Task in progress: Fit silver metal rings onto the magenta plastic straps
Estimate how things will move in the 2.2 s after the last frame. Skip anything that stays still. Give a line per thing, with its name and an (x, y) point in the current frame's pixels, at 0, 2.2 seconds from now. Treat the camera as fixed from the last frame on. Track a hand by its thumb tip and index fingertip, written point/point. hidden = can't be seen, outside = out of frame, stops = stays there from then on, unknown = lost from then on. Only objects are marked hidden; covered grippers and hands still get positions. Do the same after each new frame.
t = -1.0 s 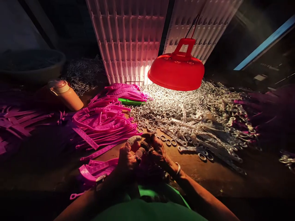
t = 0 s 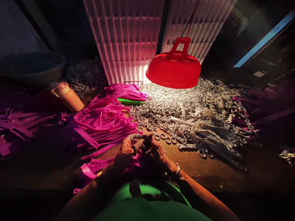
left hand: (145, 144)/(142, 137) (148, 150)/(146, 142)

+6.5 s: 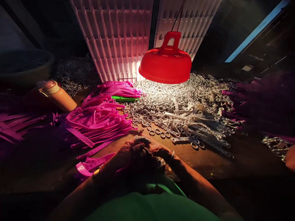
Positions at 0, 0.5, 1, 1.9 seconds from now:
left hand: (146, 145)/(149, 143) (144, 142)/(148, 140) (132, 142)/(132, 138) unknown
right hand: (141, 152)/(132, 138) (138, 137)/(129, 137) (137, 136)/(134, 132) (138, 138)/(134, 135)

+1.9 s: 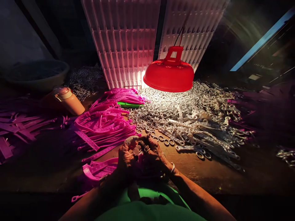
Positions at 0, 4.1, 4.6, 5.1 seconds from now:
right hand: (142, 144)/(138, 140) (156, 140)/(154, 144) (149, 137)/(148, 138) (149, 138)/(145, 137)

